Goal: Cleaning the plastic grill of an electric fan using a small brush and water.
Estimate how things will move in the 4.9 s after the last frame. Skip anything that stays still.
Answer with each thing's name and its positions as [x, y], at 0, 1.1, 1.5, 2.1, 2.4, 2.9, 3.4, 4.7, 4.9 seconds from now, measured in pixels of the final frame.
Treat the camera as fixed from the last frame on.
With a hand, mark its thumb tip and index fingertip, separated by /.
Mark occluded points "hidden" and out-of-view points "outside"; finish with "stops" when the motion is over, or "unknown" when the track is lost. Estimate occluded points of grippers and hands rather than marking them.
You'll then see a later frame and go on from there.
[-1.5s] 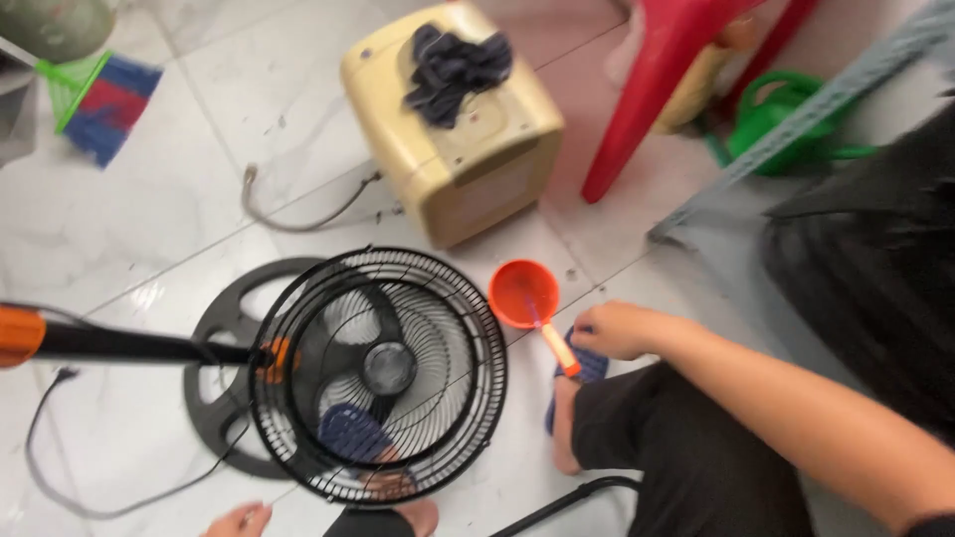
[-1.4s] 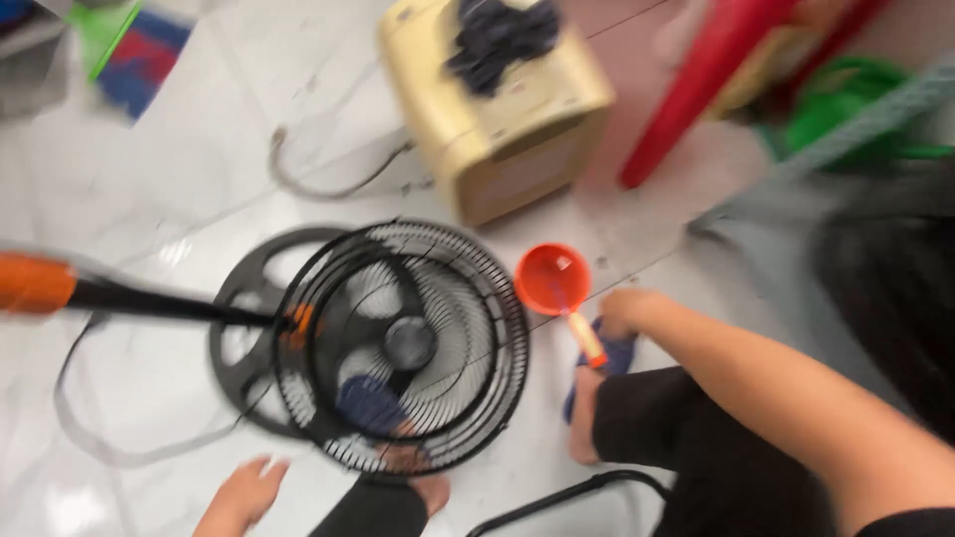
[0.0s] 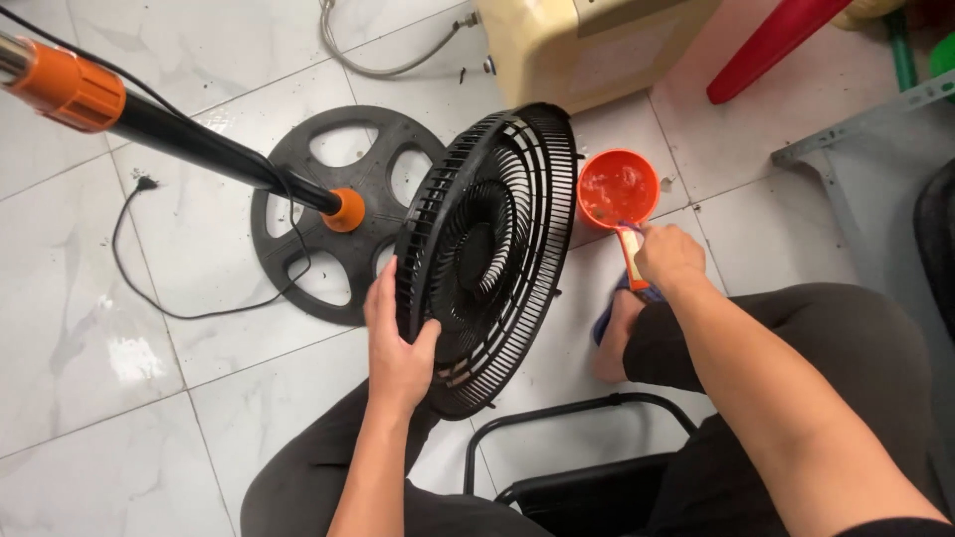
black plastic fan grill: [480, 260] [457, 90] [448, 82] [450, 92] [483, 96] [490, 82] [484, 82] [478, 79] [486, 82]
purple and white toothbrush: [628, 227] hidden hidden [541, 302] [481, 331] [515, 292] [476, 314] [517, 284] [489, 311]
left hand: [428, 324]/[389, 257] [314, 392]/[201, 326] [304, 407]/[182, 357] [292, 415]/[210, 327] [302, 419]/[232, 325] [316, 407]/[231, 321] [333, 404]/[223, 324] [319, 407]/[230, 326] [333, 393]/[222, 312]
right hand: [642, 244]/[646, 237] [658, 251]/[647, 255] [656, 236]/[656, 242] [627, 345]/[601, 303] [549, 349]/[525, 317] [572, 324]/[544, 295] [551, 345]/[526, 317] [596, 342]/[559, 297] [572, 341]/[545, 313]

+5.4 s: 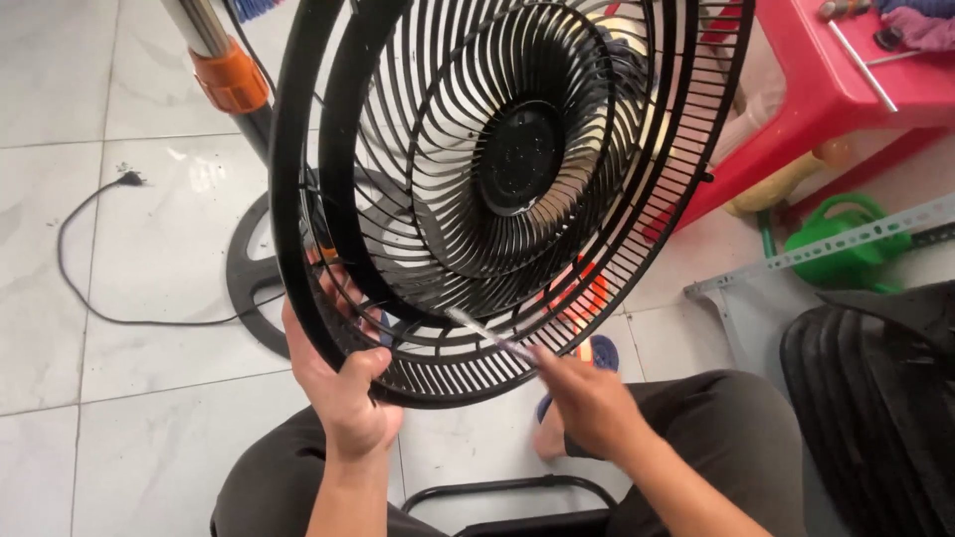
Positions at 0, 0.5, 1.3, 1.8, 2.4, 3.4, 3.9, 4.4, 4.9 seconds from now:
purple and white toothbrush: [500, 340] [525, 319] [506, 338] [504, 339] [485, 336] [524, 324] [519, 341] [536, 313] [535, 331]
left hand: [382, 349]/[321, 271] [381, 349]/[312, 266] [375, 348]/[317, 267] [366, 357]/[312, 277] [315, 387]/[268, 293] [350, 372]/[300, 284] [380, 338]/[319, 255] [377, 339]/[322, 250] [362, 381]/[303, 291]
right hand: [561, 377]/[543, 344] [580, 376]/[548, 337] [562, 379]/[550, 347] [562, 367]/[544, 338] [550, 355]/[521, 338] [584, 365]/[558, 333] [589, 367]/[558, 341] [590, 351]/[575, 321] [593, 364]/[577, 335]

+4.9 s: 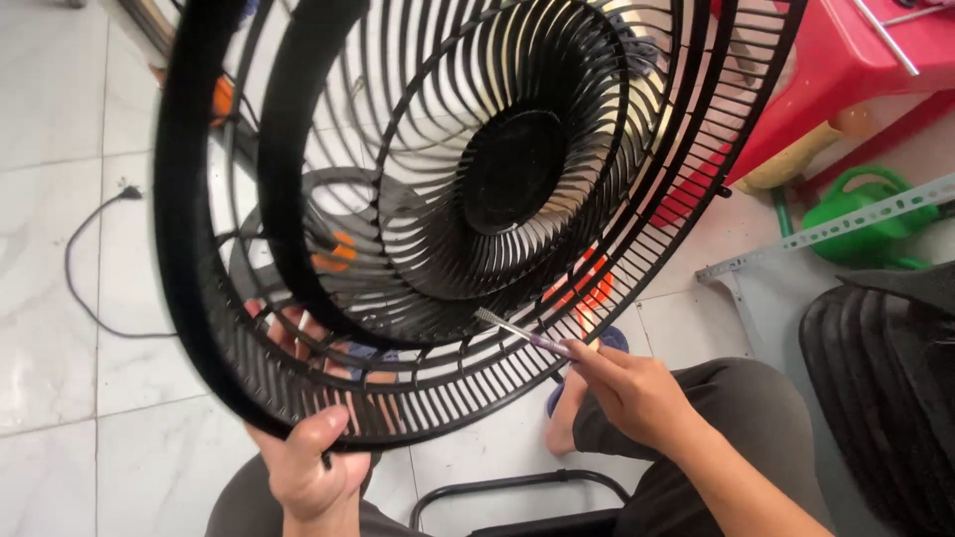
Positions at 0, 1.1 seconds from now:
left hand: [336, 410]/[272, 315] [335, 391]/[283, 298]

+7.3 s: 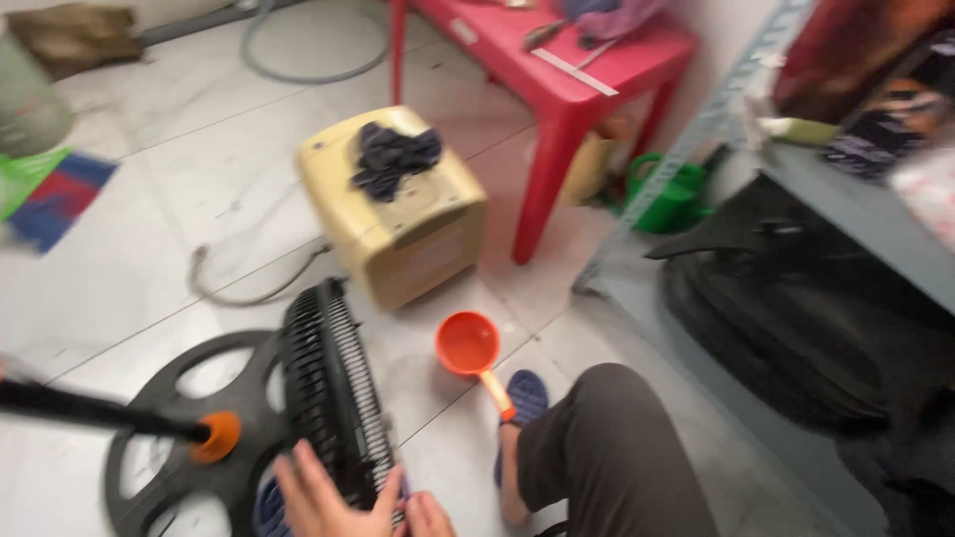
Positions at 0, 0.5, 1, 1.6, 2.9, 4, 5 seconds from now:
black plastic fan grill: [337, 410] [329, 401] [322, 393] [312, 398] [315, 453] [338, 406] [329, 431]
purple and white toothbrush: [404, 489] [465, 388] [479, 362] [476, 357] [478, 372] [484, 358] [475, 365]
right hand: [406, 480]/[398, 490] [474, 408]/[474, 411] [492, 385]/[491, 387] [486, 369]/[486, 379] [498, 392]/[495, 403] [495, 378]/[487, 368] [489, 377]/[485, 373]

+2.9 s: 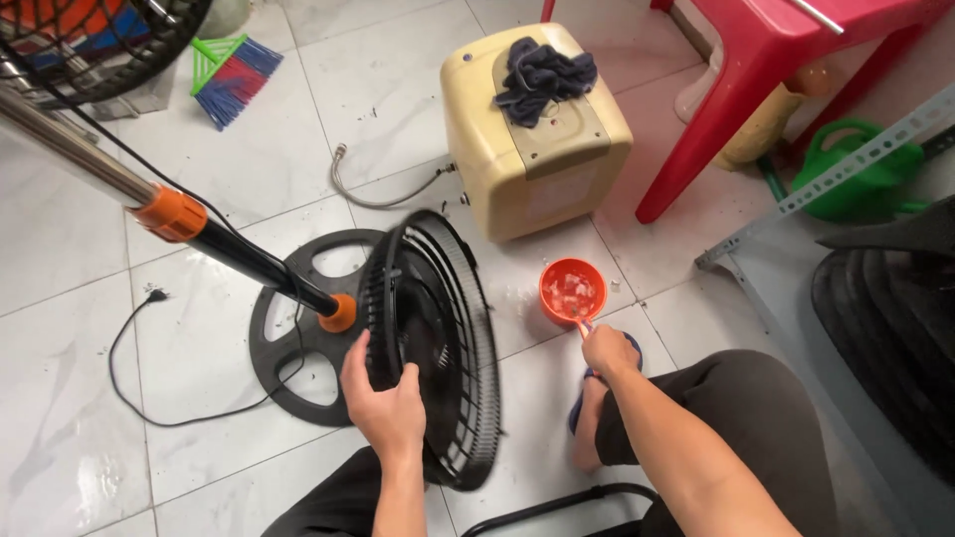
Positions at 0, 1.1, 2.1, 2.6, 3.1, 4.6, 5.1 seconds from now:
black plastic fan grill: [431, 351] [456, 315] [445, 335] [401, 291] [409, 196] [445, 94] [430, 82]
purple and white toothbrush: [580, 321] [588, 308] [577, 312] [581, 314] [590, 278] [586, 291] [589, 188]
left hand: [404, 369]/[367, 334] [435, 375]/[419, 336] [410, 382]/[379, 336] [345, 355]/[336, 330] [360, 336]/[314, 282] [385, 224]/[315, 184] [373, 215]/[317, 169]
right hand: [598, 345]/[591, 354] [595, 331]/[588, 319] [590, 329]/[585, 323] [596, 343]/[592, 341] [597, 302]/[599, 296] [600, 318]/[596, 321] [615, 208]/[612, 206]

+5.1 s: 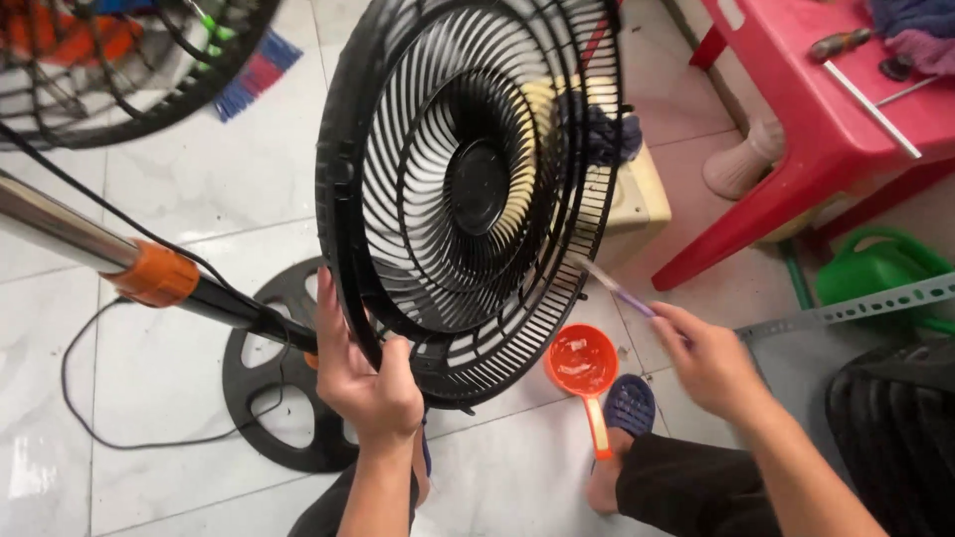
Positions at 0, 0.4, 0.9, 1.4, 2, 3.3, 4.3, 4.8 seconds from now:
black plastic fan grill: [476, 188] [526, 176] [514, 178] [505, 168] stops
purple and white toothbrush: [624, 294] [530, 294] [511, 326] [492, 336] [474, 343] [506, 318] [503, 325] [510, 305]
left hand: [384, 335]/[324, 281] [420, 330]/[361, 276] [408, 340]/[341, 286] stops
right hand: [653, 327]/[646, 317] [565, 320]/[565, 313] [540, 363]/[535, 353] [527, 368]/[521, 352] [512, 370]/[508, 361] [538, 356]/[533, 342] [537, 356]/[530, 348] [548, 349]/[526, 325]

